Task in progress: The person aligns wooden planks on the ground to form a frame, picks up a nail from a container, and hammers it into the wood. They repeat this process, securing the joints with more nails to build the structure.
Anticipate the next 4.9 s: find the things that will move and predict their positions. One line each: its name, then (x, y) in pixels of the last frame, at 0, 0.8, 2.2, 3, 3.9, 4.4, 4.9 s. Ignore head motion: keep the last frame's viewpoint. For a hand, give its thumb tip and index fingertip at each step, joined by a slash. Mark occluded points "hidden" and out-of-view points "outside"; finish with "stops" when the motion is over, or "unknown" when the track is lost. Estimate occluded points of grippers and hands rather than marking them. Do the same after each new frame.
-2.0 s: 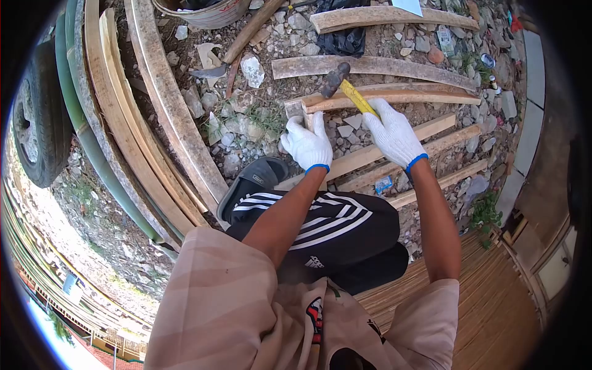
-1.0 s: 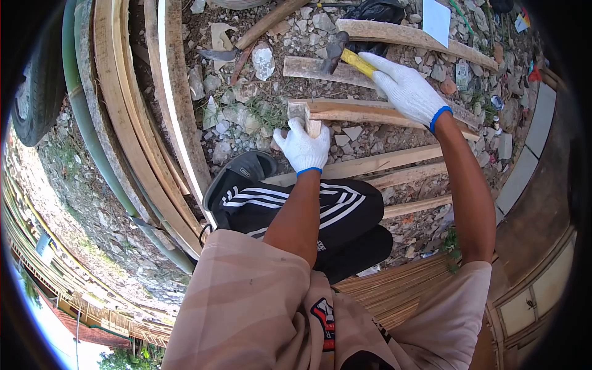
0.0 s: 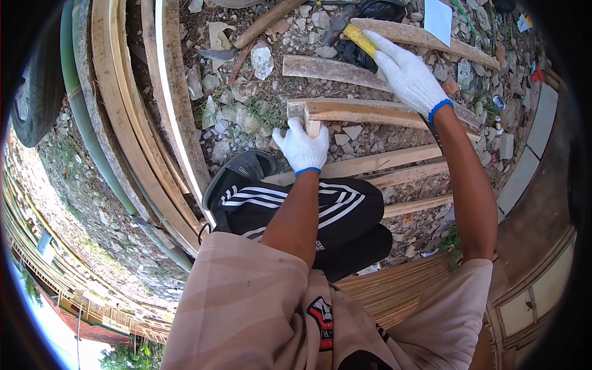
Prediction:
yellow-handled hammer: (357, 37) (340, 85) (333, 77) (336, 70) (335, 68) (328, 86) (345, 57)
right hand: (374, 59)/(366, 38) (361, 89)/(348, 72) (354, 76)/(341, 60) (355, 76)/(345, 55) (355, 76)/(347, 57) (349, 86)/(337, 69) (357, 79)/(347, 63)

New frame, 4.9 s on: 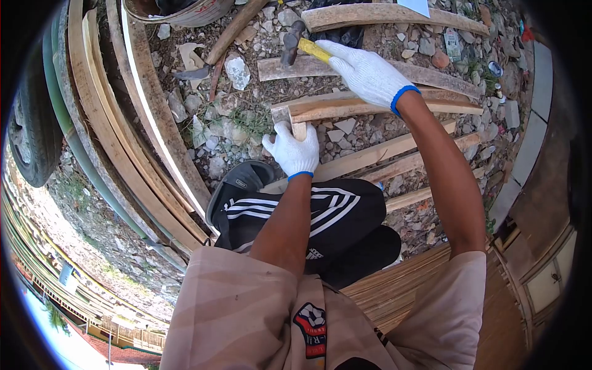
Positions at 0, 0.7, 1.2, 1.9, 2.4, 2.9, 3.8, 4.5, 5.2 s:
yellow-handled hammer: (314, 50) (311, 94) (406, 214) (321, 251) (283, 263) stops
L-shaped wooden plank frame: (328, 109) (318, 114) (330, 108) (302, 198) (312, 176) (335, 219) (351, 183) (363, 174) (364, 182)
left hand: (309, 126)/(288, 125) (310, 127)/(290, 127) (309, 123)/(286, 125) (322, 119)/(288, 96) (351, 121)/(325, 103) (374, 141)/(358, 128) (428, 86)/(409, 61) (366, 165)/(387, 162) (369, 133)/(381, 133)
right hand: (330, 70)/(318, 55) (330, 93)/(314, 76) (396, 230)/(402, 220) (295, 267)/(291, 265) (316, 257)/(311, 244) (335, 260)/(333, 255) (348, 234)/(341, 215) (328, 260)/(324, 250) (328, 250)/(325, 237)

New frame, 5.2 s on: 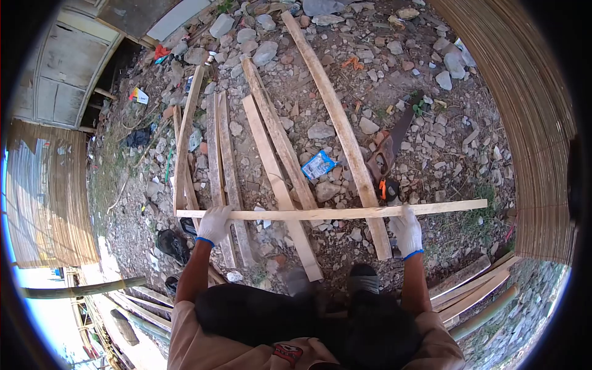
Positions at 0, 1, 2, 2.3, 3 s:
L-shaped wooden plank frame: (264, 215) (258, 226) (232, 223) stops
left hand: (230, 220)/(230, 209) (256, 231)/(251, 210) (270, 231)/(265, 222) stops
right hand: (409, 207)/(401, 206) (375, 230)/(369, 233) (384, 235)/(390, 223) (385, 229)/(390, 222) (380, 238)/(388, 226)

